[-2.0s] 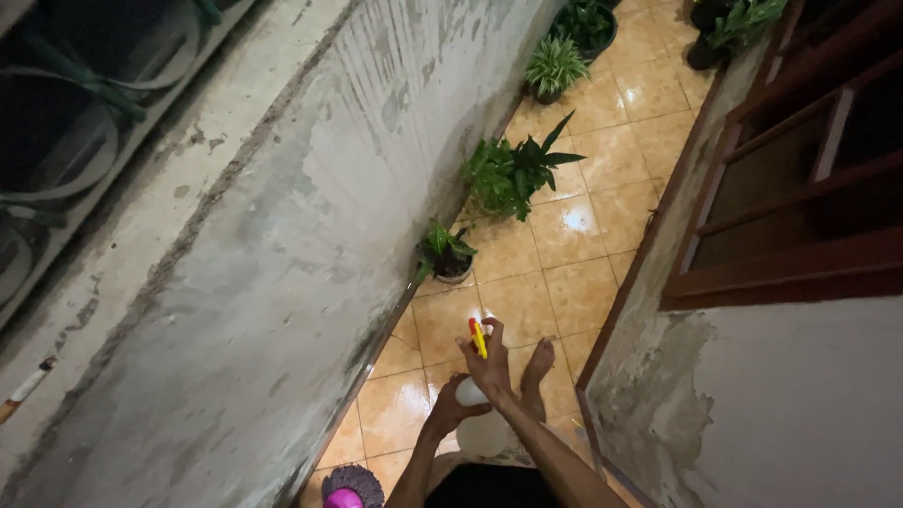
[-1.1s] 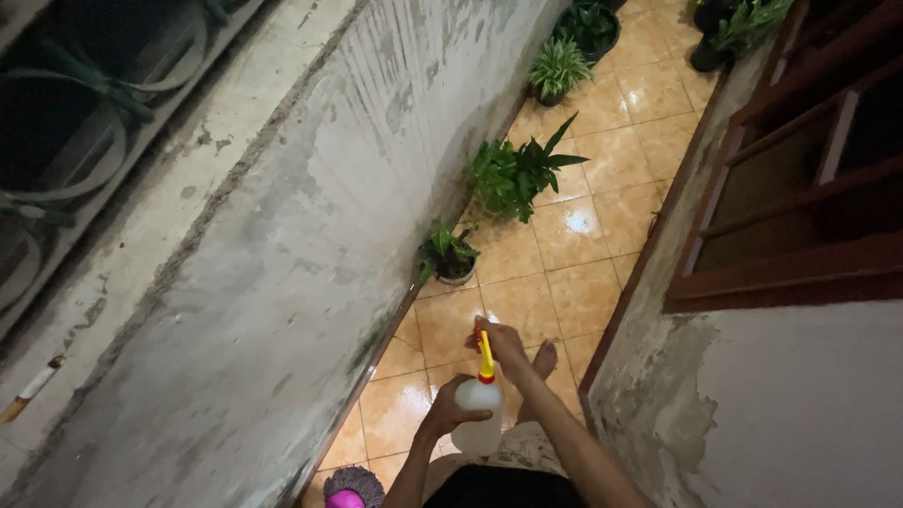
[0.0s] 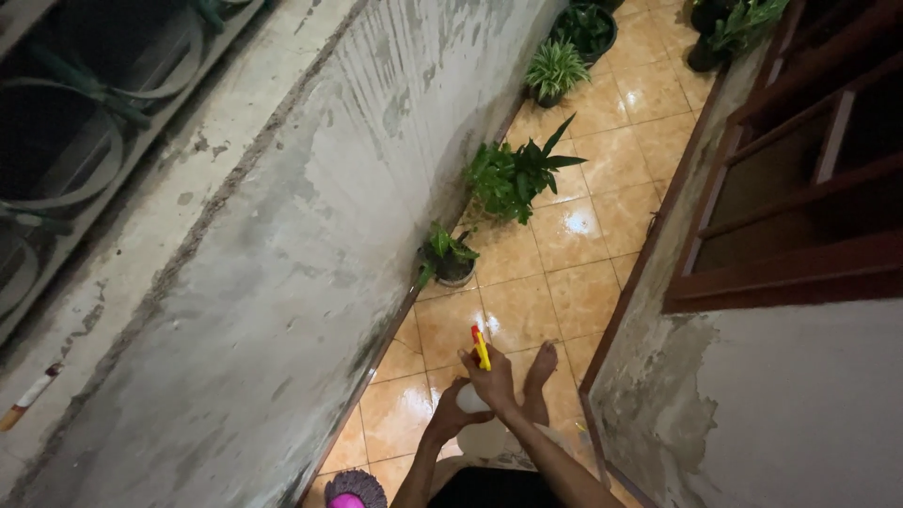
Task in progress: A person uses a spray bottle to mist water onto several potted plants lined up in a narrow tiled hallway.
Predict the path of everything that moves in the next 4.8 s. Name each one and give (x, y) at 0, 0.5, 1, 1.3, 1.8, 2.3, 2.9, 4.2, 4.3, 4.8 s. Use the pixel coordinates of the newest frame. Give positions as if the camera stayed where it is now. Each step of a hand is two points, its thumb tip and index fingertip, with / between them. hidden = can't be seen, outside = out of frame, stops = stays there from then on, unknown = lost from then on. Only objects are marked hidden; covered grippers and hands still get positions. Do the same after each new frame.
white spray bottle with yellow and red trigger head: (474, 397) (475, 399) (475, 402) (475, 402) (473, 407) (480, 407) (517, 404) (550, 377) (549, 380) (572, 389)
left hand: (494, 416)/(482, 382) (491, 412)/(481, 389) (492, 416)/(477, 390) (493, 418)/(477, 394) (492, 423)/(485, 398) (500, 424)/(491, 401) (540, 427)/(519, 390) (575, 389)/(546, 355) (577, 395)/(544, 353) (587, 408)/(560, 365)
right hand: (458, 353)/(469, 361) (464, 344)/(469, 353) (460, 350)/(469, 358) (466, 350)/(473, 364) (461, 356)/(468, 364) (469, 355)/(473, 364) (500, 351)/(509, 362) (543, 330)/(525, 327) (541, 348)/(522, 337) (559, 381)/(547, 371)

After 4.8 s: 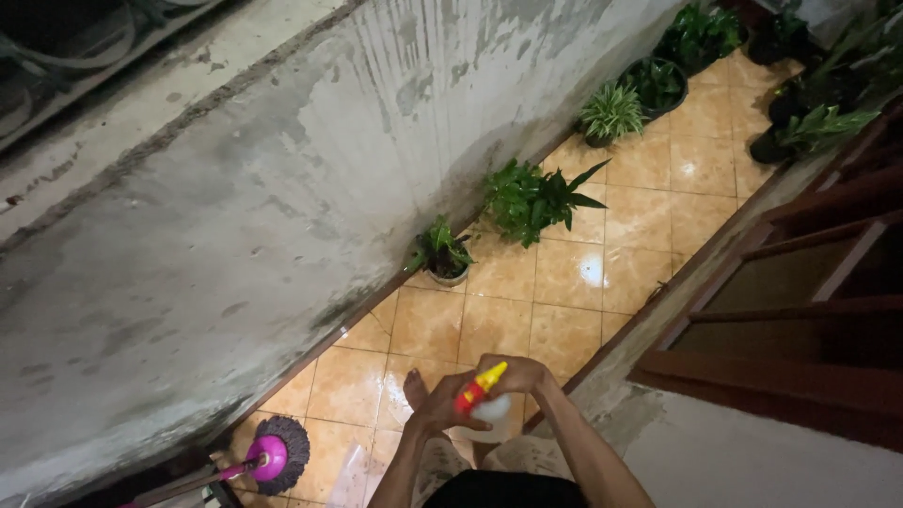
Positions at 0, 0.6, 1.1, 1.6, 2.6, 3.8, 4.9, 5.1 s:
white spray bottle with yellow and red trigger head: (488, 408) (476, 380) (474, 356) (473, 344) (484, 351) (487, 356) (497, 372) (496, 371)
left hand: (492, 430)/(488, 383) (488, 404)/(477, 355) (490, 383)/(473, 341) (494, 371)/(474, 329) (497, 379)/(480, 335) (505, 387)/(490, 340) (516, 401)/(507, 357) (514, 400)/(502, 352)
right hand: (480, 396)/(473, 384) (474, 361)/(478, 344) (473, 359)/(480, 327) (478, 326)/(477, 310) (485, 311)/(486, 297) (488, 326)/(494, 312) (513, 320)/(509, 334) (506, 325)/(503, 317)

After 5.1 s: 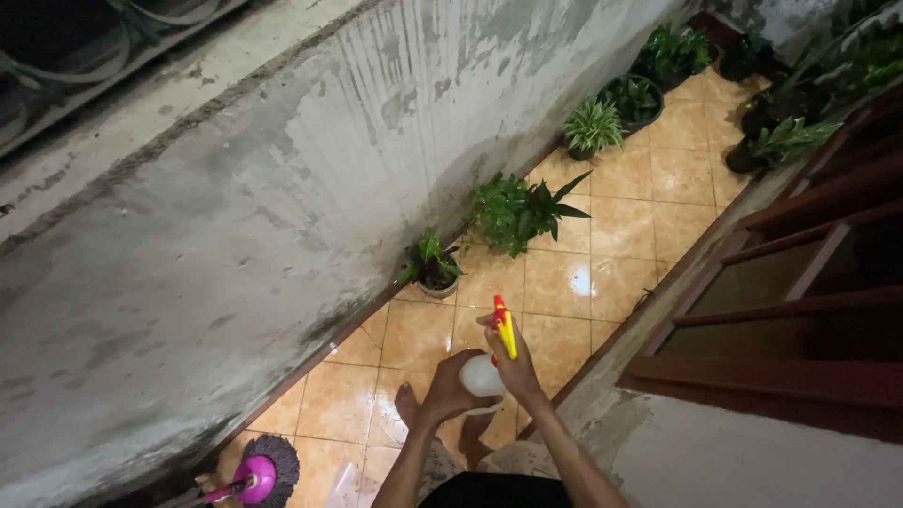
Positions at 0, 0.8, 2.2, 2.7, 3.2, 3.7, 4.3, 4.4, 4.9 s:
white spray bottle with yellow and red trigger head: (483, 374) (472, 359) (468, 345) (462, 342) (462, 341) (464, 333) stops
left hand: (501, 401)/(489, 355) (492, 386)/(475, 341) (489, 371)/(471, 328) (484, 366)/(464, 323) (489, 365)/(468, 320) (488, 354)/(466, 310) stops
right hand: (492, 327)/(489, 320) (483, 332)/(475, 330) (483, 333)/(493, 309) (469, 334)/(479, 311) (466, 330)/(476, 306) (463, 328)/(472, 305) (466, 324)/(469, 306) stops

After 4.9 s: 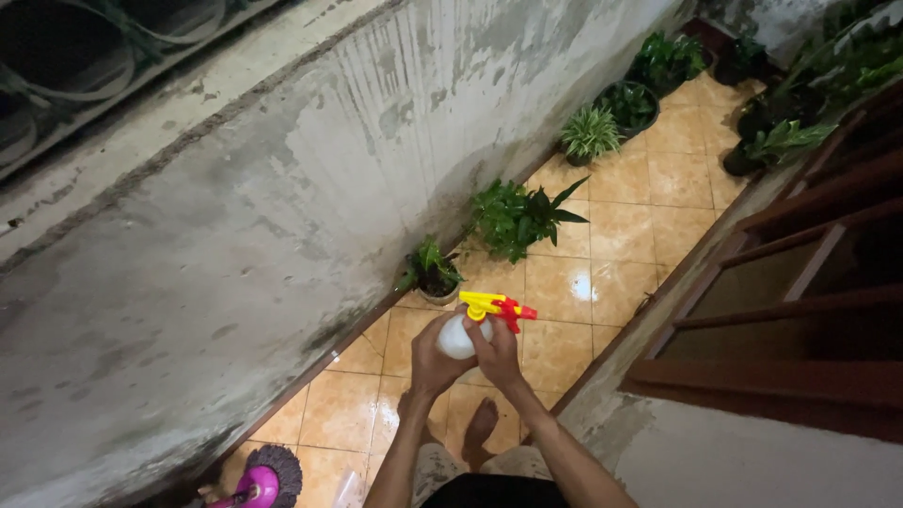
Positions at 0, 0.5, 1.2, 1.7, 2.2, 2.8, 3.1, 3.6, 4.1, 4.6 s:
white spray bottle with yellow and red trigger head: (460, 336) (460, 339) (457, 354) (467, 383) (461, 399) (452, 422) (434, 430) (409, 438) (400, 437) (391, 438)
left hand: (487, 357)/(462, 315) (485, 357)/(459, 318) (482, 363)/(451, 334) (485, 430)/(461, 334) (490, 432)/(444, 390) (482, 457)/(439, 409) (463, 463)/(425, 415) (427, 473)/(391, 417) (416, 471)/(390, 417) (406, 476)/(384, 418)
right hand: (466, 323)/(468, 309) (463, 319)/(461, 308) (449, 310)/(459, 329) (449, 342)/(461, 359) (441, 348)/(462, 327) (439, 357)/(444, 369) (427, 368)/(434, 370) (404, 374)/(413, 372) (403, 373)/(406, 380) (400, 372)/(402, 382)

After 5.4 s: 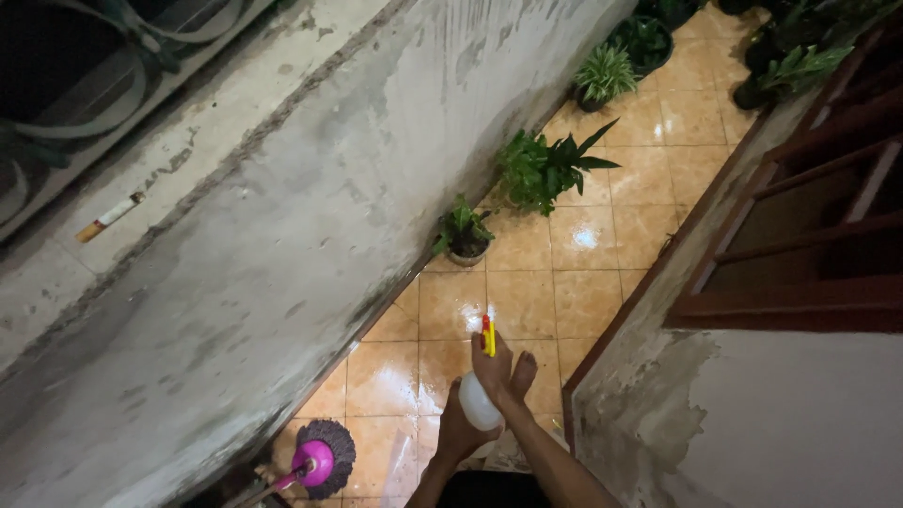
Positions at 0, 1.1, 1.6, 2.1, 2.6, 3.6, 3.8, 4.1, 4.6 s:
white spray bottle with yellow and red trigger head: (480, 397) (509, 385) (538, 374) (553, 368) (561, 370) (546, 372) (547, 372) (544, 367) (539, 360)
left hand: (503, 429)/(461, 378) (535, 418)/(492, 375) (567, 402)/(519, 365) (582, 400)/(532, 360) (589, 400)/(540, 362) (579, 399)/(525, 365) (578, 401)/(523, 365) (577, 394)/(520, 359) (572, 376)/(520, 355)
right hand: (472, 334)/(474, 339) (504, 324)/(506, 335) (530, 314)/(534, 327) (541, 309)/(544, 316) (543, 312)/(549, 319) (520, 317)/(525, 320) (525, 313)/(527, 320) (523, 307)/(520, 307) (531, 300)/(529, 300)

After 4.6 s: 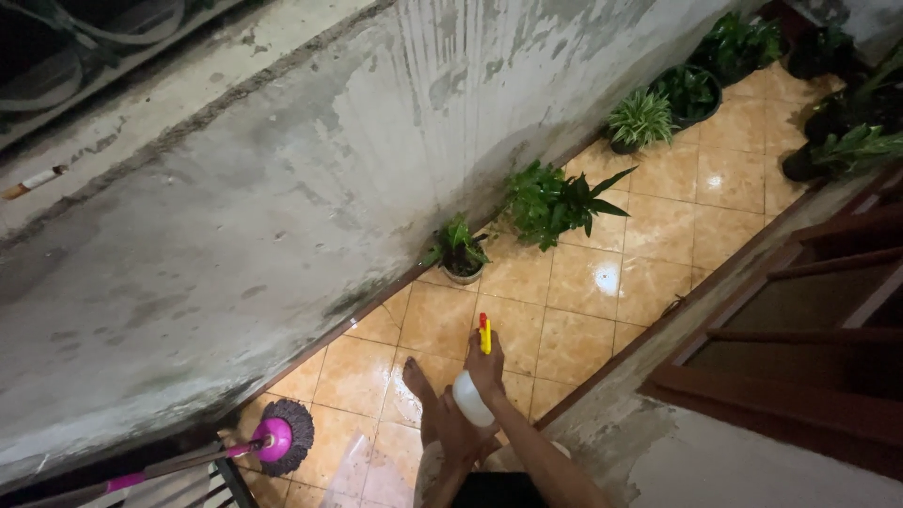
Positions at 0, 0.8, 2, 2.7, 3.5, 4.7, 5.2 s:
right hand: (477, 333)/(478, 332) (464, 330)/(466, 339) (490, 320)/(475, 325) (490, 320)/(464, 338) (460, 336)/(464, 349) (484, 326)/(463, 334) (450, 351)/(462, 345)

